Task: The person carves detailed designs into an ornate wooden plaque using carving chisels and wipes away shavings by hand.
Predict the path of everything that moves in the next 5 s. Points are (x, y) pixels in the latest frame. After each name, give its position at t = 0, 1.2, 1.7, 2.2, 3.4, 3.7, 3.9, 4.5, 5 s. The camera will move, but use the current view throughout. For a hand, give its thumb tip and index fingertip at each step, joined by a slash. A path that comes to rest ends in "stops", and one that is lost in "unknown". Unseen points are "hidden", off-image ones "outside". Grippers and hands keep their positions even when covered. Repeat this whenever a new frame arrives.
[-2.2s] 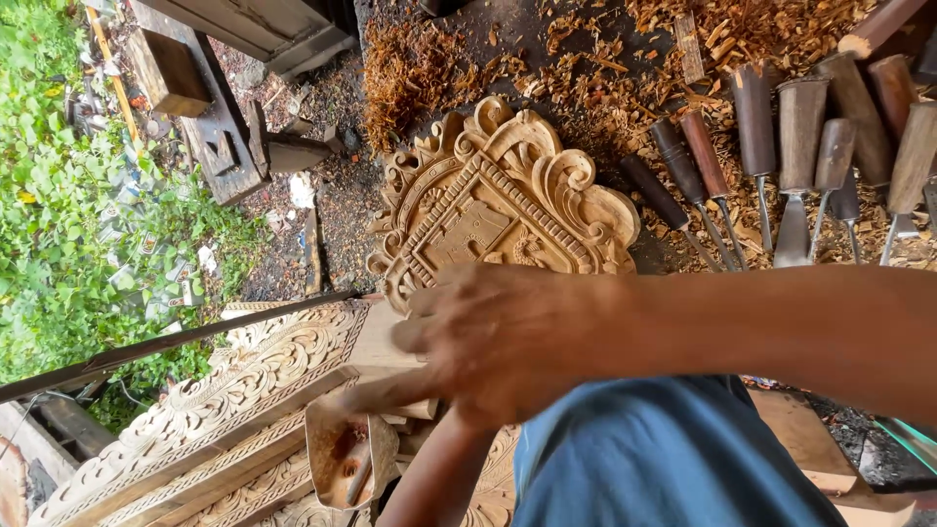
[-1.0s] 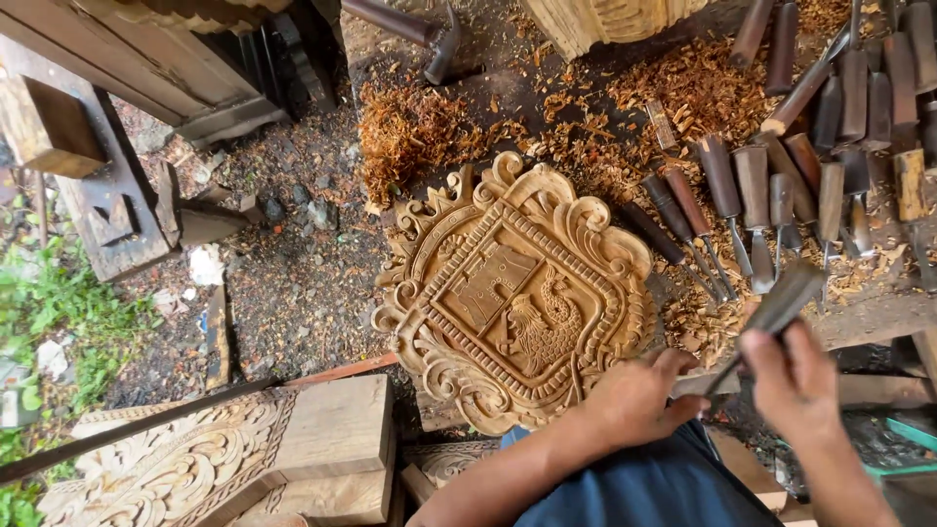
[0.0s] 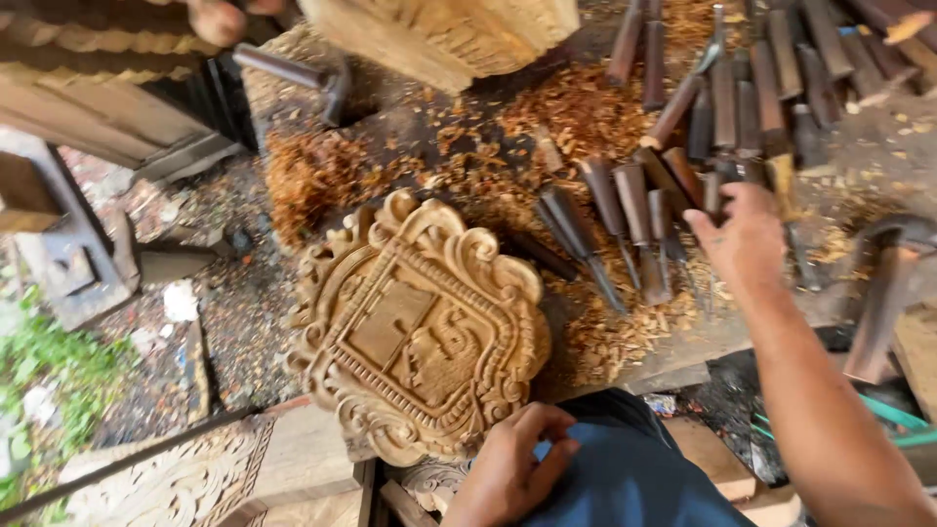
narrow chisel with light brown handle: (714, 208) (593, 402) (583, 405) (571, 406) (568, 419) (565, 414) (564, 416) (562, 417) (588, 350)
left hand: (579, 442)/(570, 419) (572, 432)/(590, 385) (566, 412)/(571, 386) (573, 399)/(558, 387) (565, 384)/(563, 384) (562, 373)/(560, 376) (560, 372)/(559, 378) (535, 405)/(549, 383) (569, 373)/(576, 340)
right hand: (695, 217)/(730, 193) (615, 435)/(611, 403) (597, 438)/(595, 404) (579, 433)/(583, 403) (564, 451)/(593, 401) (562, 444)/(581, 404) (559, 444)/(578, 408) (601, 469)/(578, 411) (594, 358)/(584, 316)

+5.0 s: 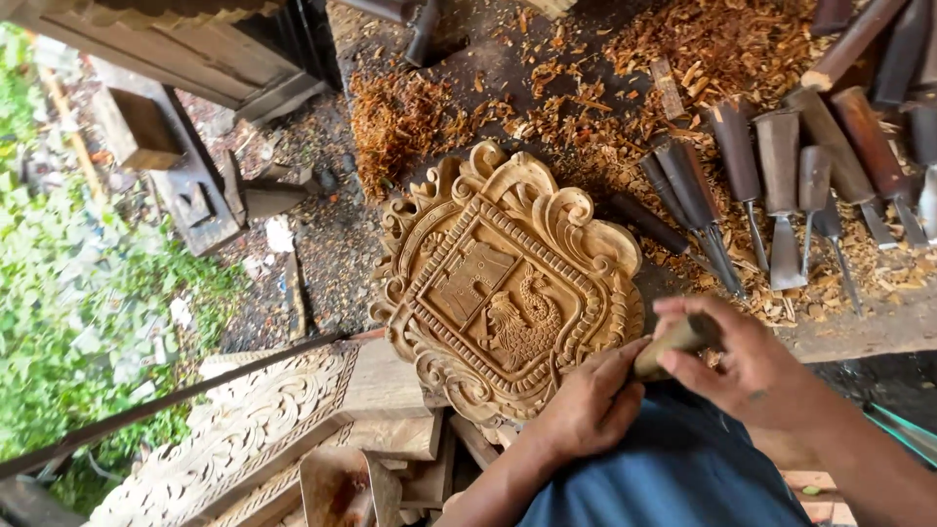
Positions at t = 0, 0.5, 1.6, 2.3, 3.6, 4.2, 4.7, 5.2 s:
narrow chisel with light brown handle: (659, 356) (555, 273) (586, 215) (579, 226) (575, 217) (595, 238) (560, 224) (597, 242)
left hand: (636, 384)/(645, 345) (599, 323)/(604, 315) (592, 257)/(588, 221) (589, 257)/(587, 232) (586, 252)/(589, 214) (591, 275)/(586, 240) (580, 261)/(574, 230) (604, 275)/(597, 254)
right hand: (666, 368)/(655, 315) (566, 288)/(509, 245) (467, 120)/(450, 123) (498, 164)/(470, 170) (514, 124)/(464, 117) (513, 151)/(450, 138) (516, 148)/(435, 125) (519, 174)/(465, 164)

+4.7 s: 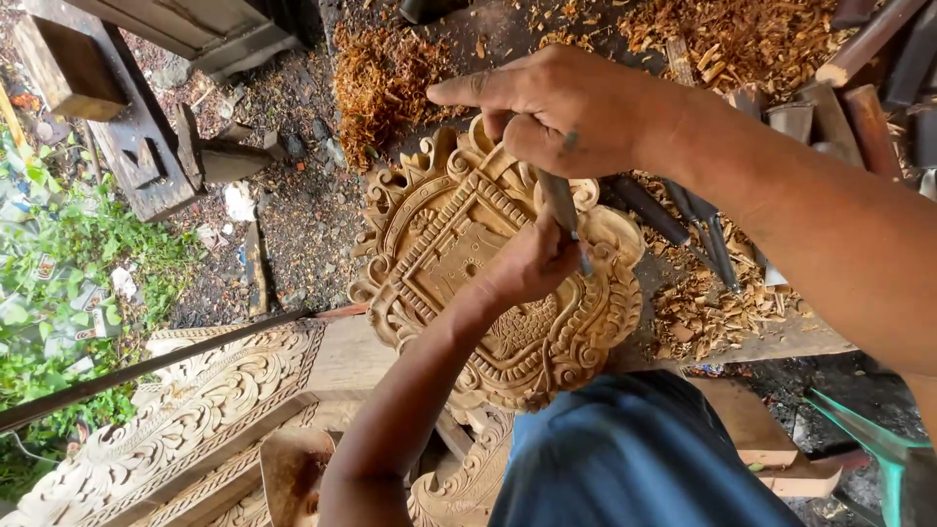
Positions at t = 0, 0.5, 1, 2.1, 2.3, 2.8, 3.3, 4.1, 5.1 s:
narrow chisel with light brown handle: (562, 209) (600, 231) (691, 402) (643, 410) (639, 406) (631, 400) (627, 393) (616, 396) (673, 359)
left hand: (576, 248)/(573, 216) (600, 265)/(594, 243) (656, 391)/(687, 366) (605, 436)/(658, 364) (604, 429)/(654, 356) (593, 433)/(642, 357) (594, 421)/(635, 343) (590, 428)/(635, 363) (633, 362)/(643, 335)
right hand: (526, 123)/(439, 90) (528, 151)/(468, 137) (701, 437)/(694, 393) (641, 454)/(650, 396) (632, 449)/(637, 396) (625, 440)/(633, 394) (621, 440)/(632, 385) (604, 424)/(617, 378) (717, 382)/(699, 336)

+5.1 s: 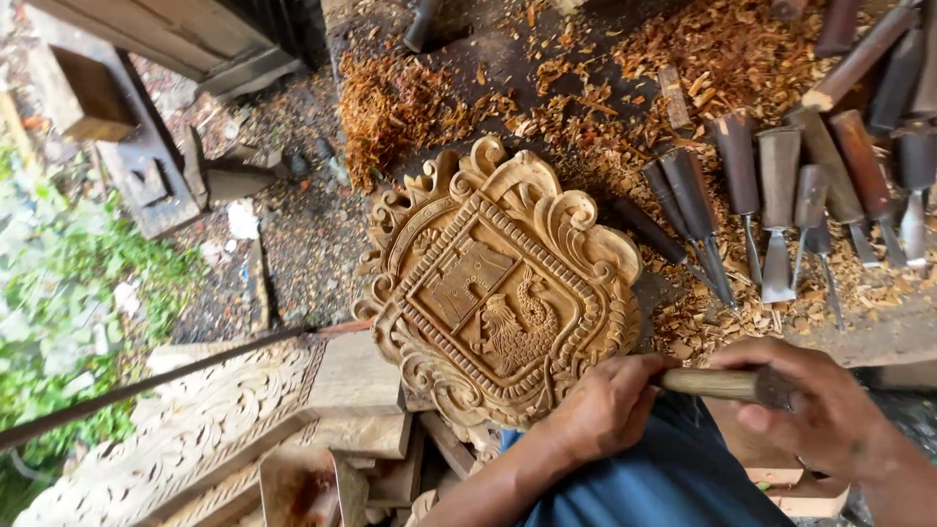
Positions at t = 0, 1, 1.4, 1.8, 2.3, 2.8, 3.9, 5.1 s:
dark-handled carving chisel: (700, 224) (700, 224) (700, 224) (700, 224) (730, 228) (548, 327) hidden (569, 298)
narrow chisel with light brown handle: (688, 381) (626, 240) (508, 252) (665, 318) (784, 215) (754, 204) stops
left hand: (648, 385)/(659, 358) (608, 272)/(596, 250) (561, 282)/(557, 283) (675, 370)/(666, 354) (748, 267)/(720, 259) (598, 311)/(584, 305) (597, 319)/(578, 299) (622, 340)/(603, 317)
right hand: (736, 408)/(716, 360) (548, 176)/(507, 160) (765, 198)/(746, 169) (729, 358)/(717, 312) (759, 225)/(801, 174) (759, 227)/(757, 189) (461, 384)/(447, 377) (794, 217)/(783, 197)

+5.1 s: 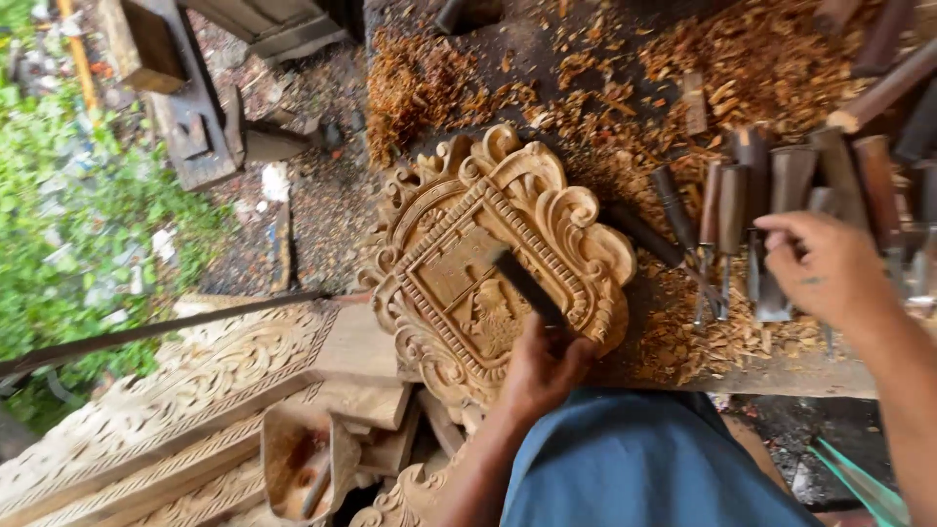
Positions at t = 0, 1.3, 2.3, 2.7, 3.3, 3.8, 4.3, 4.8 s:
dark-handled carving chisel: (539, 299) (695, 247) stops
narrow chisel with light brown handle: (729, 237) (658, 402) (588, 381) (580, 372) (574, 376) (564, 374) (564, 370) (585, 367)
left hand: (587, 345)/(570, 321) (643, 413)/(674, 380) (575, 417)/(632, 354) (570, 411)/(617, 339) (566, 407)/(605, 338) (562, 390)/(597, 348) (562, 373)/(607, 332) (579, 361)/(611, 320)
right hand: (765, 238)/(757, 217) (692, 431)/(700, 405) (604, 417)/(607, 388) (610, 421)/(614, 390) (590, 411)/(596, 383) (572, 416)/(584, 387) (577, 408)/(585, 369) (596, 386)/(599, 361)

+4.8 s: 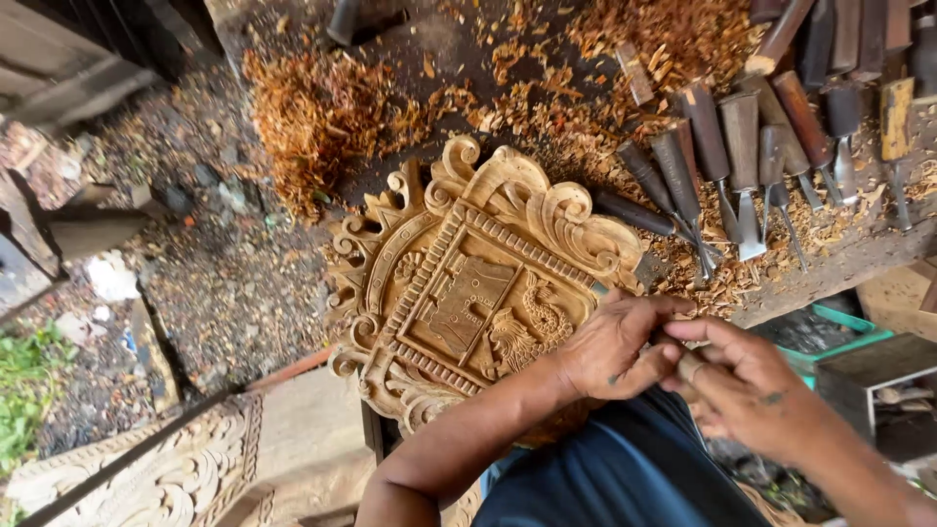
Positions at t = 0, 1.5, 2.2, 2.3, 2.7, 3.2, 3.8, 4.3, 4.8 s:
narrow chisel with light brown handle: (678, 356) (555, 217) (574, 209) (567, 203) (570, 203) (552, 216) (561, 198) (587, 208) (635, 323)
left hand: (666, 352)/(686, 299) (588, 250)/(572, 220) (588, 257)/(574, 212) (588, 254)/(577, 215) (590, 250)/(578, 208) (591, 252)/(584, 237) (590, 241)/(570, 186) (601, 243)/(584, 215) (617, 345)/(624, 322)
right hand: (681, 368)/(664, 341) (484, 184)/(451, 150) (475, 151)/(524, 169) (469, 113)/(494, 141) (477, 141)/(505, 149) (473, 139)/(522, 158) (450, 51)/(481, 65) (525, 35)/(523, 85) (760, 243)/(699, 261)

